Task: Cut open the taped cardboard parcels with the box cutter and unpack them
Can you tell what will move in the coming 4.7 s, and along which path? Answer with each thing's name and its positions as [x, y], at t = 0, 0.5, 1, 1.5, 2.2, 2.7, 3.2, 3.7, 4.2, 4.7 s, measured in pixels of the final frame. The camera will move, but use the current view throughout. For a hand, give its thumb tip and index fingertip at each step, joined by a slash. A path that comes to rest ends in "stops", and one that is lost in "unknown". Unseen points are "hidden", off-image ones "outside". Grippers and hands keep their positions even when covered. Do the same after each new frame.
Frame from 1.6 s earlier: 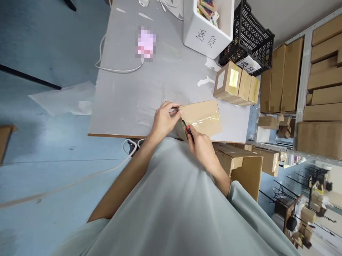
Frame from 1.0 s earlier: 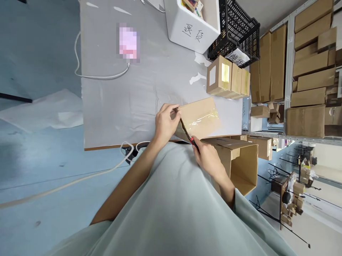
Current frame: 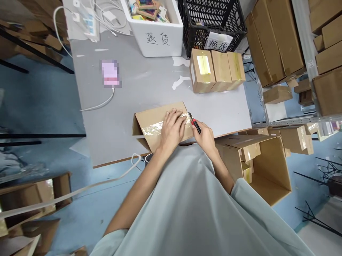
red and black box cutter: [196, 124] [191, 122] [191, 121] [195, 130] [209, 121] [208, 130] stops
large taped cardboard box: [162, 127] [160, 128] [160, 126] [160, 124] [156, 129] [152, 123] [171, 123] stops
left hand: [185, 122]/[189, 118] [185, 123]/[188, 119] [185, 123]/[188, 119] [184, 122]/[187, 118] [150, 132]/[122, 124] [121, 131]/[111, 128] [143, 125]/[145, 126] [149, 129]/[147, 133] [149, 137]/[147, 135] [160, 153]/[159, 145]
right hand: [194, 126]/[191, 120] [192, 125]/[192, 122] [192, 124]/[191, 121] [197, 136]/[196, 133] [208, 124]/[210, 120] [186, 120]/[187, 122] [196, 119]/[199, 117] [195, 116]/[199, 120] [194, 110]/[192, 104] [188, 110]/[187, 97]

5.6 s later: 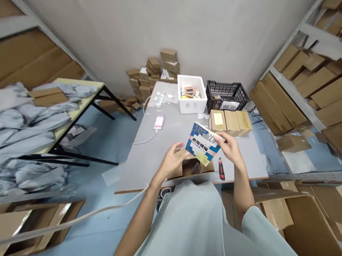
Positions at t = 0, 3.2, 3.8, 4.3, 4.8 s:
blue, white and yellow book: [203, 144] [160, 136] [198, 135] [197, 129] [174, 158]
left hand: [188, 152]/[186, 145] [156, 136]/[169, 140] [205, 149]/[209, 147] [191, 146]/[191, 138] [159, 153]/[159, 154]
right hand: [214, 137]/[211, 137] [167, 142]/[167, 142] [189, 135]/[184, 137] [195, 136]/[193, 138] [190, 159]/[192, 158]

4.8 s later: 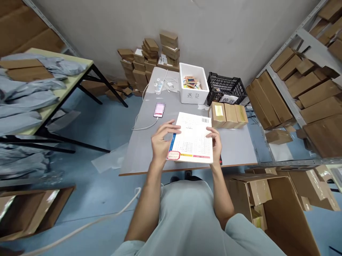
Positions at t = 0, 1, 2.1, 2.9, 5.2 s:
large taped cardboard box: [185, 158] [185, 158] [185, 158] [190, 155] outside
blue, white and yellow book: [191, 138] [204, 141] [218, 90] stops
left hand: [182, 132]/[180, 134] [199, 138]/[196, 131] [218, 85]/[215, 81] [174, 148]/[172, 152] outside
right hand: [205, 139]/[206, 139] [212, 151]/[213, 140] [235, 92]/[234, 93] [209, 143]/[206, 146] outside

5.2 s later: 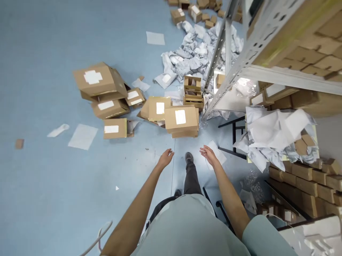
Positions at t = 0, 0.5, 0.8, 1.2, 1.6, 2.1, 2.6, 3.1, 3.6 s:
left hand: [174, 151]/[173, 148] [216, 228]/[215, 215] outside outside outside outside outside outside outside
right hand: [203, 147]/[203, 145] outside/[242, 243] outside outside outside outside outside outside outside

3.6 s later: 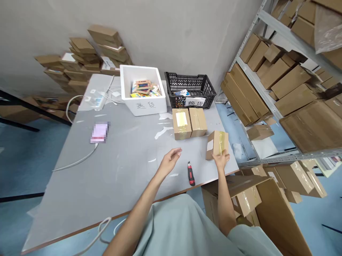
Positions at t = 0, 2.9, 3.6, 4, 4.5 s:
small taped cardboard box: [217, 145] [143, 172] [144, 171] [143, 172] [141, 181]
left hand: [182, 153]/[181, 149] [122, 189]/[124, 184] [127, 188]/[125, 179] [131, 192]/[129, 183] unknown
right hand: [212, 153]/[224, 149] [164, 173]/[166, 169] [162, 170]/[166, 164] [157, 179]/[164, 167] [161, 175]/[162, 170]

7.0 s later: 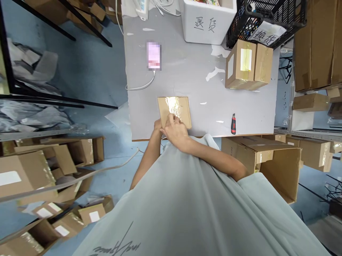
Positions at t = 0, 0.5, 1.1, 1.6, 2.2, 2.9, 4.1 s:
red and black box cutter: [234, 124] [234, 124] [234, 124] [234, 124] [234, 124] [234, 124] [197, 113]
small taped cardboard box: [175, 112] [193, 113] [202, 113] [209, 110] [216, 106] [216, 106] [201, 110]
small taped cardboard box: [262, 66] [262, 66] [262, 66] [262, 66] [266, 66] [280, 65] [280, 65]
small taped cardboard box with white labels: [241, 65] [241, 65] [241, 65] [241, 65] [245, 63] [258, 63] [258, 63]
right hand: [155, 128]/[163, 121] [209, 120]/[210, 114] [219, 118]/[217, 116] [220, 105]/[219, 103] [254, 80]/[260, 83] [232, 117]/[238, 112] [193, 115]/[195, 113]

